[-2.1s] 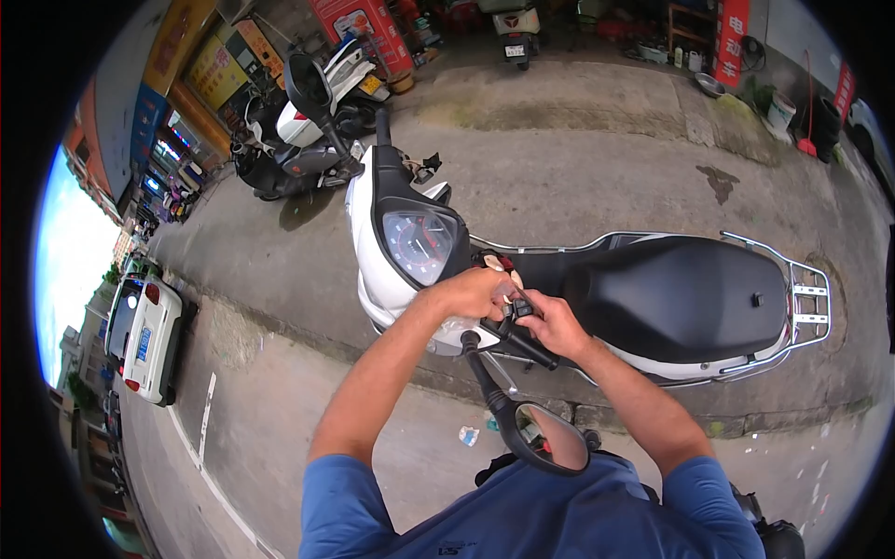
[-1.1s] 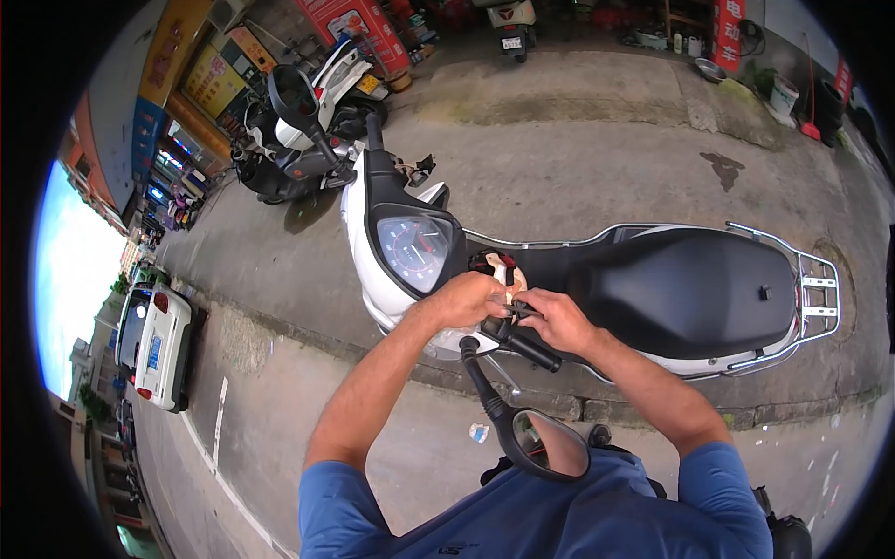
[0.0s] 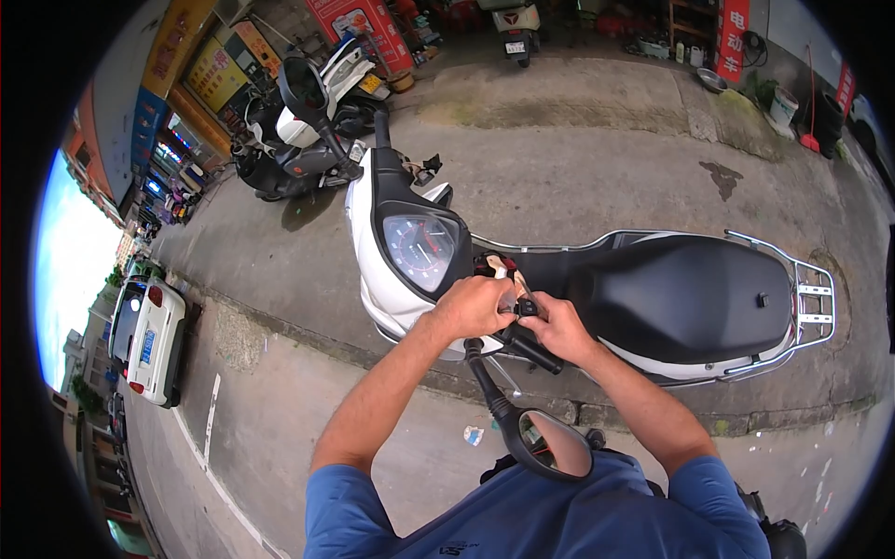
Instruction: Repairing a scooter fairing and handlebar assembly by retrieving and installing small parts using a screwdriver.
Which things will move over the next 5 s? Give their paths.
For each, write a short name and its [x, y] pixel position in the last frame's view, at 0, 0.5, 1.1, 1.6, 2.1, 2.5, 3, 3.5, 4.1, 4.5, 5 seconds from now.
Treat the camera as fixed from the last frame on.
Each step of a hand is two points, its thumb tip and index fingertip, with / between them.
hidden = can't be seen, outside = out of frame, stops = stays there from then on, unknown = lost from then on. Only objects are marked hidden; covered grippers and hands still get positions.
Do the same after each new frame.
yellow-handled screwdriver: [526, 291] [528, 292] [545, 303] [559, 312] [568, 309] [568, 307] [569, 316] [549, 302] [544, 302] [535, 311] [526, 320]
clear plastic parts bag: hidden hidden hidden hidden hidden hidden hidden hidden hidden [422, 367] [443, 357]
small black switch: [524, 306] [525, 309] [525, 311] [533, 305] [540, 298] [542, 298] [536, 301] [532, 307] [529, 307] [523, 315] [514, 323]
left hand: [511, 317]/[503, 298] [508, 317]/[503, 297] [508, 315]/[503, 306] [517, 312]/[513, 302] [523, 310]/[518, 295] [524, 308]/[519, 293] [519, 312]/[517, 299] [508, 313]/[505, 302] [504, 310]/[503, 298] [458, 305]/[454, 295] [454, 310]/[451, 307]
right hand: [526, 324]/[524, 304] [525, 325]/[525, 301] [526, 325]/[522, 300] [538, 299]/[534, 303] [545, 300]/[542, 297] [547, 284]/[548, 298] [539, 305]/[539, 296] [534, 318]/[537, 302] [529, 317]/[531, 302] [528, 329]/[532, 314] [520, 338]/[524, 319]

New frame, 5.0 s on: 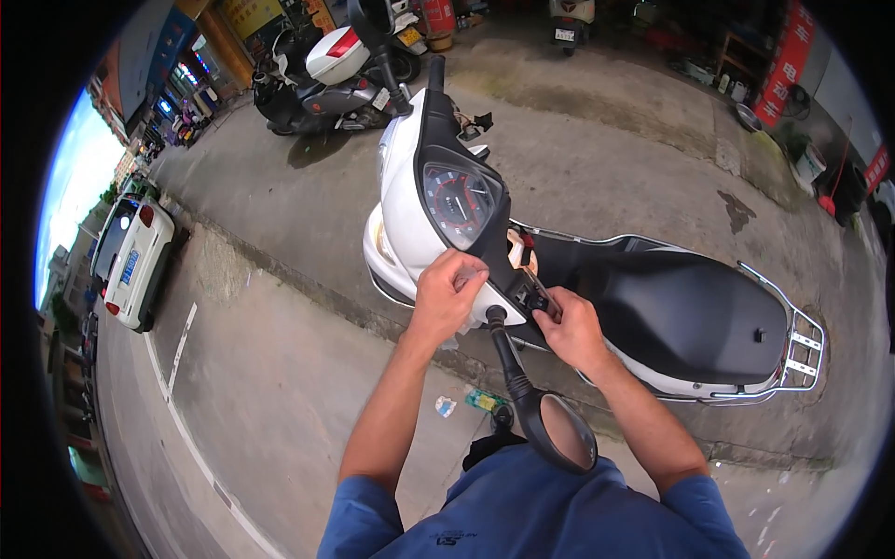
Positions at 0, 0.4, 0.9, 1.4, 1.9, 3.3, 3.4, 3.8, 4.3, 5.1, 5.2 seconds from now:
yellow-handled screwdriver: [550, 300] [545, 290] [548, 285] [556, 282] [549, 291] [699, 495] [713, 494] [763, 474] [803, 370] [815, 227] [813, 208]
clear plastic parts bag: [461, 321] [465, 322] [465, 322] [466, 323] [464, 325] [716, 394] [737, 379] [739, 372] [758, 337] hidden hidden
small square black switch: [758, 335] [758, 335] [758, 335] [758, 335] [758, 335] [758, 335] [758, 335] [740, 338] [753, 305] [813, 218] [808, 196]
left hand: [484, 274]/[480, 270] [486, 277]/[485, 272] [488, 278]/[486, 274] [488, 278]/[486, 273] [486, 279]/[484, 274] [739, 376]/[741, 349] [757, 364]/[762, 332] [742, 343]/[744, 330] [753, 307]/[752, 300] [819, 220]/[812, 212] [813, 199]/[805, 190]
right hand: [540, 317]/[547, 298] [536, 307]/[547, 301] [532, 305]/[547, 299] [538, 305]/[543, 299] [535, 310]/[544, 302] [704, 475]/[702, 474] [716, 478]/[714, 477] [763, 462]/[761, 462] [801, 449]/[800, 452] [810, 219]/[809, 226] [806, 198]/[807, 205]

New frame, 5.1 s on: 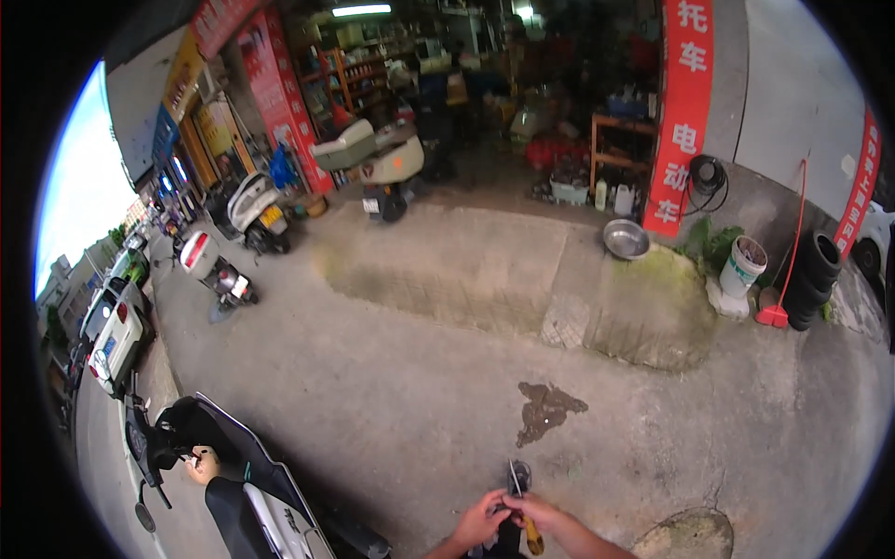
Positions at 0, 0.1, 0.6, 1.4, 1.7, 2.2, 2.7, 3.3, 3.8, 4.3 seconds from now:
yellow-handled screwdriver: [524, 510] [539, 475] [614, 323] [577, 241] [557, 210] [554, 210] [561, 209] [552, 208] [499, 190] [458, 217]
clear plastic parts bag: hidden hidden hidden [478, 239] [482, 215] [480, 192] [494, 185] [499, 246] [525, 255] [447, 252]
small square black switch: [501, 506] [518, 460] [604, 314] hidden hidden hidden [558, 204] hidden hidden hidden
left hand: [510, 513]/[506, 495] [527, 467]/[524, 444] [503, 332]/[500, 328] [480, 233]/[478, 238] [484, 213]/[482, 218] [481, 201]/[478, 207] [494, 192]/[491, 200] [480, 244]/[473, 248] [508, 259]/[504, 270] [426, 254]/[423, 262]
right hand: [506, 500]/[502, 511] [521, 459]/[519, 471] [606, 306]/[604, 318] [564, 235]/[572, 242] [552, 207]/[561, 212] [551, 208]/[557, 212] [561, 208]/[564, 212] [554, 212]/[558, 213] [495, 193]/[498, 194] [470, 212]/[472, 211]

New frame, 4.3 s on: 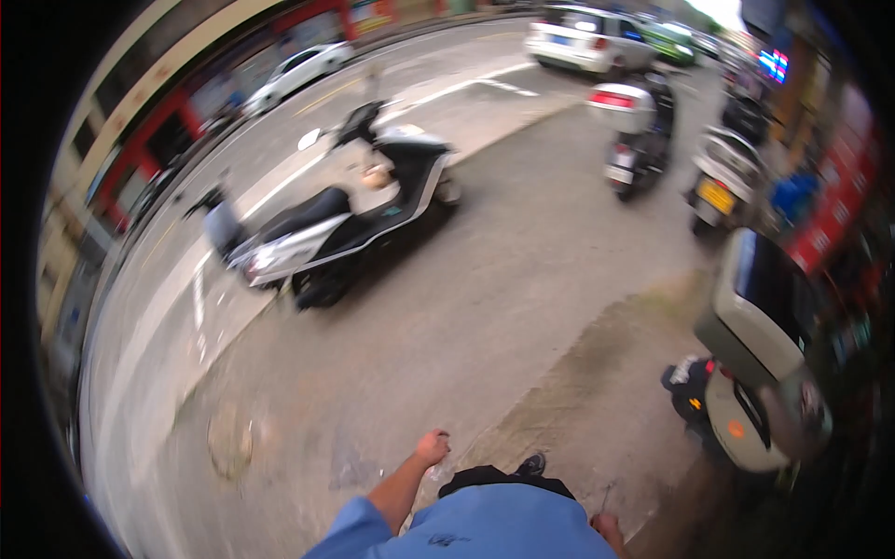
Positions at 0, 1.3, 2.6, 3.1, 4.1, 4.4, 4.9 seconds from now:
yellow-handled screwdriver: [601, 513] [512, 202] [418, 145] [381, 126] [359, 119] stops
clear plastic parts bag: [432, 470] [492, 204] [383, 161] [365, 143] [362, 127] stops
left hand: [446, 445]/[448, 437] [484, 197]/[488, 197] [378, 153]/[381, 157] [359, 138]/[358, 142] [361, 124]/[359, 124] stops
right hand: [594, 532]/[595, 536] [498, 203]/[500, 203] [412, 147]/[410, 149] [376, 129]/[375, 130] [363, 119]/[359, 116] stops

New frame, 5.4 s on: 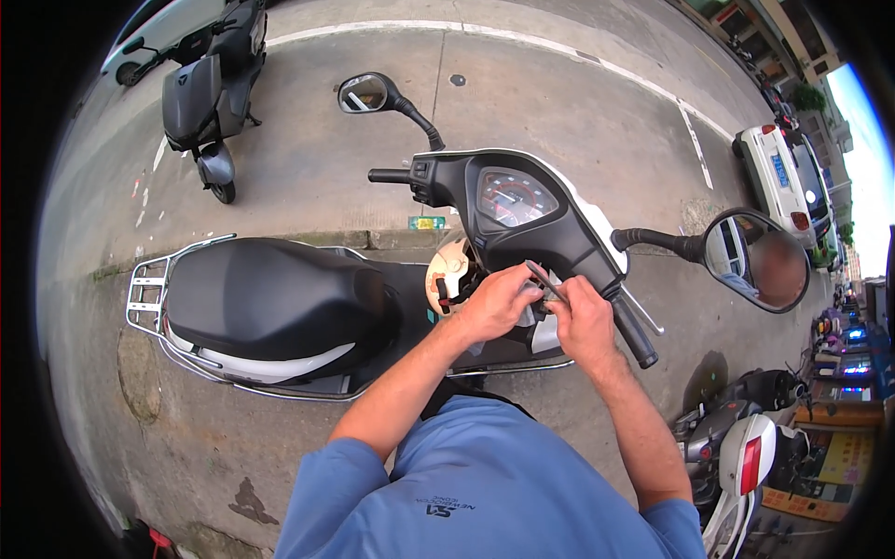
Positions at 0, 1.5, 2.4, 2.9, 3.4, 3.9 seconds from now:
clear plastic parts bag: [527, 314] [466, 277] [503, 348] stops
small dark button switch: [537, 286] [456, 252] [543, 300] [542, 297] [548, 301] [554, 300]
left hand: [537, 291]/[542, 283] [468, 254]/[462, 250] [534, 291]/[542, 300] [535, 289]/[539, 302] [541, 296]/[543, 306] [545, 294]/[542, 308]
right hand: [554, 305]/[562, 294] [560, 301]/[568, 293] [570, 308]/[567, 290] [568, 309]/[566, 291] [568, 312]/[565, 293] [577, 310]/[569, 280]

